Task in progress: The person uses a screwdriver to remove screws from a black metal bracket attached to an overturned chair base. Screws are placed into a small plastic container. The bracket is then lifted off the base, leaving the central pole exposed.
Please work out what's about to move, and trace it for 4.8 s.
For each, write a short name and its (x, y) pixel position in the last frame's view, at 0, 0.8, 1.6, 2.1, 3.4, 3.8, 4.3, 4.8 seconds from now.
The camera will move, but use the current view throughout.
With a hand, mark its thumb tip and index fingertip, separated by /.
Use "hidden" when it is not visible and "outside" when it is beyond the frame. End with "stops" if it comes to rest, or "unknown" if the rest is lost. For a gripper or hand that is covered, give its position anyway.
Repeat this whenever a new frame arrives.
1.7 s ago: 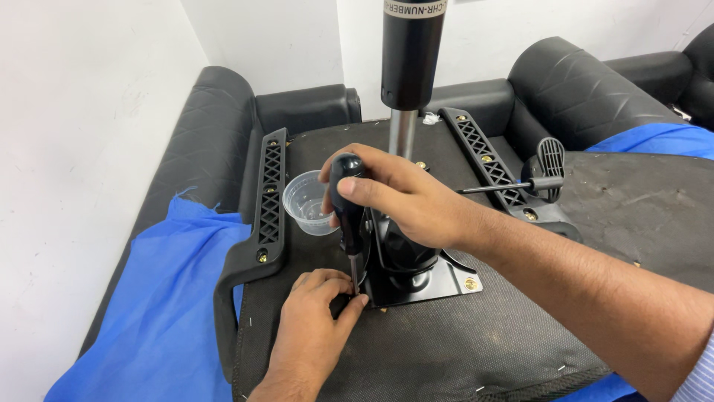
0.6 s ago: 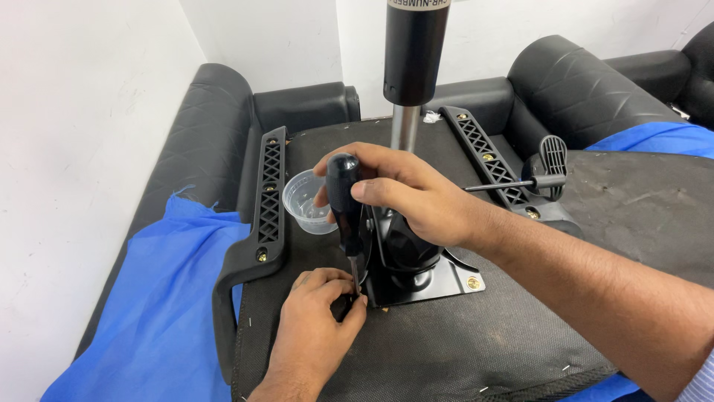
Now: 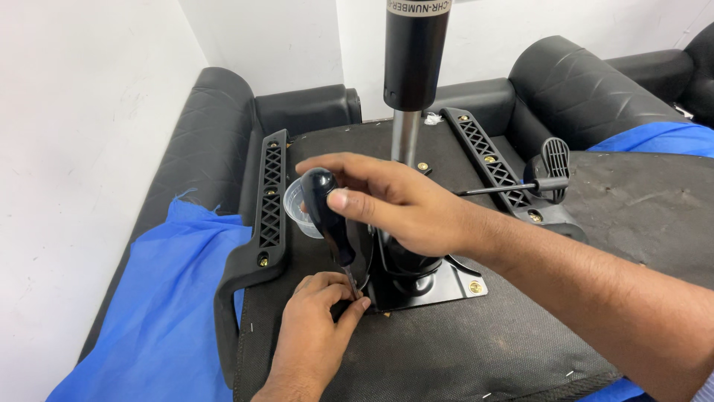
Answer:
black-handled screwdriver: (334, 229) (337, 228) (345, 228) (340, 228) (354, 227) (353, 220) (354, 224) (364, 210)
right hand: (334, 198)/(302, 170) (332, 204)/(306, 186) (328, 218)/(314, 184) (329, 203)/(321, 183) (330, 196)/(324, 192) (355, 180)/(326, 177) (334, 198)/(337, 188) (355, 169)/(352, 163)

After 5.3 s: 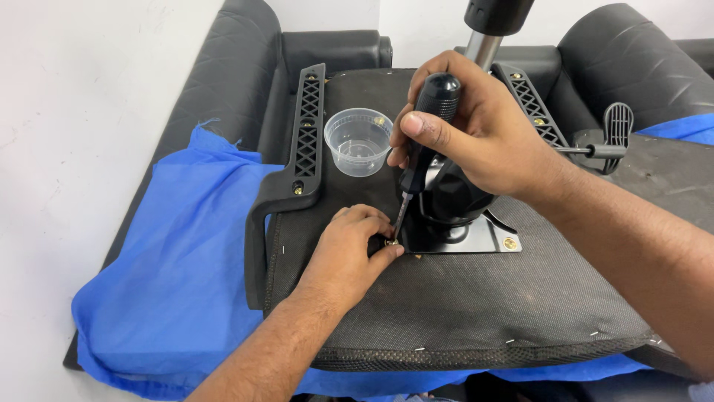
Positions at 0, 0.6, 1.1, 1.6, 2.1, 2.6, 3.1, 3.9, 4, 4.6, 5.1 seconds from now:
black-handled screwdriver: (422, 154) (408, 146) (409, 147) (418, 155) (417, 146) (416, 156) stops
right hand: (414, 123)/(412, 107) (436, 75)/(392, 104) (443, 76)/(396, 113) (420, 100)/(406, 115) (426, 102)/(399, 113) (411, 121)/(409, 117) (403, 136)/(402, 120) (404, 142)/(405, 126) (405, 141)/(402, 124) (394, 157)/(393, 135) (414, 137)/(384, 111)

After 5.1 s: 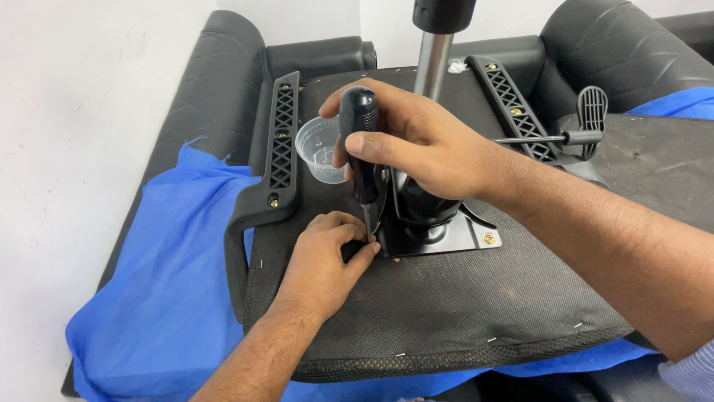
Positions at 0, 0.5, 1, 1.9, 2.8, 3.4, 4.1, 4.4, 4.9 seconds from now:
black-handled screwdriver: (363, 164) (360, 164) (360, 160) (360, 157) (355, 156) (356, 153) (353, 156) (354, 157) (346, 147)
right hand: (355, 145)/(331, 119) (337, 159)/(338, 136) (344, 161)/(331, 118) (330, 167)/(335, 128) (352, 83)/(323, 145) (348, 101)/(337, 136) (339, 121)/(329, 127) (332, 131)/(333, 129) (328, 153)/(315, 79)

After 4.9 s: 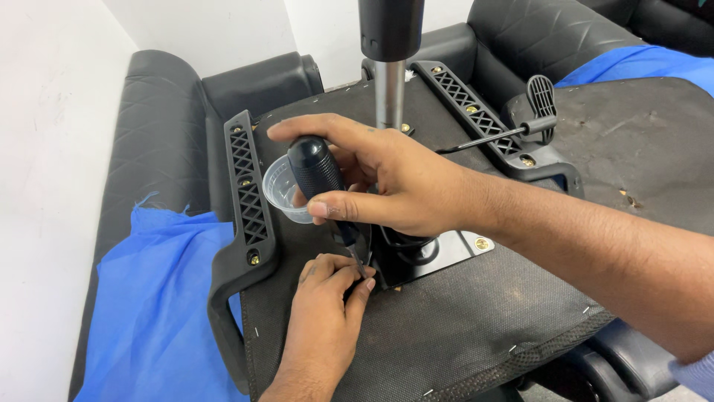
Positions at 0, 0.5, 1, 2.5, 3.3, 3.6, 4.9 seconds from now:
black-handled screwdriver: (332, 201) (332, 199) (326, 203) (356, 207) (338, 222) (321, 201) (335, 197)
left hand: (369, 282)/(365, 279) (368, 284)/(366, 277) (368, 285)/(368, 276) (373, 285)/(364, 278) (373, 297)/(366, 281) stops
right hand: (316, 215)/(282, 135) (308, 213)/(291, 139) (332, 217)/(278, 133) (332, 160)/(323, 180) (291, 170)/(311, 223) (309, 155)/(310, 211) (332, 151)/(325, 201)

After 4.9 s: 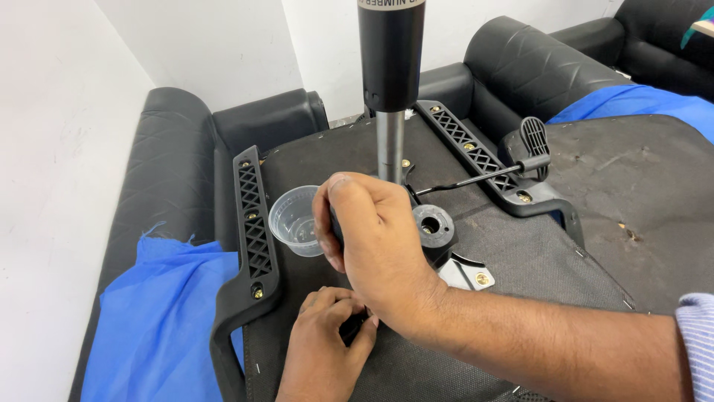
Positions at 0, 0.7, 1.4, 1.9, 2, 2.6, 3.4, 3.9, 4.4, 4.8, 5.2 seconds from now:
black-handled screwdriver: (337, 229) (347, 249) (346, 261) (329, 236) (322, 239) (574, 149) (575, 206) (578, 208) (577, 206) (565, 208) (548, 211)
left hand: (373, 324)/(361, 310) (372, 322)/(366, 307) (370, 324)/(367, 310) (371, 322)/(361, 315) (370, 324)/(363, 314) (368, 319)/(363, 315) (518, 378)/(502, 324) (518, 370)/(490, 313) stops
right hand: (335, 186)/(327, 233) (312, 194)/(329, 240) (312, 195)/(294, 259) (335, 189)/(316, 238) (324, 180)/(311, 238) (660, 56)/(648, 105) (648, 124)/(605, 177) (639, 129)/(597, 176) (625, 131)/(589, 177) (618, 129)/(564, 172) (579, 129)/(550, 175)

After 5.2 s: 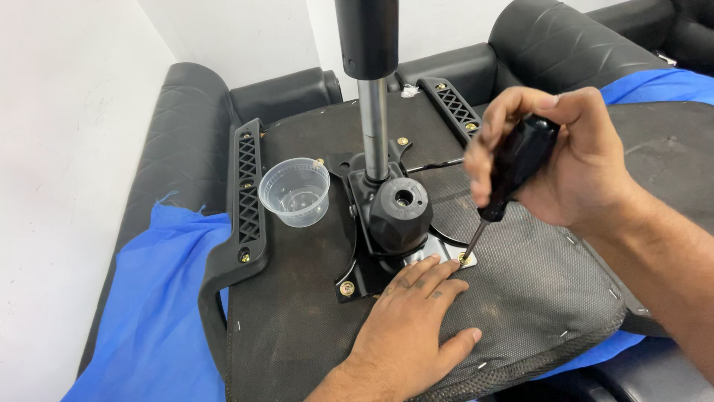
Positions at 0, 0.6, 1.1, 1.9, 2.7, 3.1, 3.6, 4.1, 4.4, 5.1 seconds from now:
black-handled screwdriver: (508, 179) (498, 188) (590, 160) (484, 228) (466, 179) (471, 191) (572, 236) (661, 231) (705, 232) (667, 256)
clear plastic container: (295, 192) (295, 192) (295, 192) (295, 192) (295, 192) (301, 183) (362, 241) (527, 213) (559, 185) (611, 214)
left hand: (476, 336)/(458, 284) (474, 339)/(456, 286) (462, 340)/(448, 300) (352, 290)/(346, 314) (290, 281)/(271, 261) (304, 218)/(297, 203) (384, 306)/(374, 296) (577, 280)/(560, 267) (588, 256)/(550, 188) (596, 266)/(584, 240)
right hand: (542, 94)/(510, 142) (540, 106)/(505, 139) (556, 117)/(554, 130) (449, 240)/(453, 222) (442, 199)/(450, 180) (441, 210)/(455, 199) (472, 198)/(481, 218) (568, 174)/(564, 201) (619, 180)/(622, 190) (621, 193)/(618, 202)

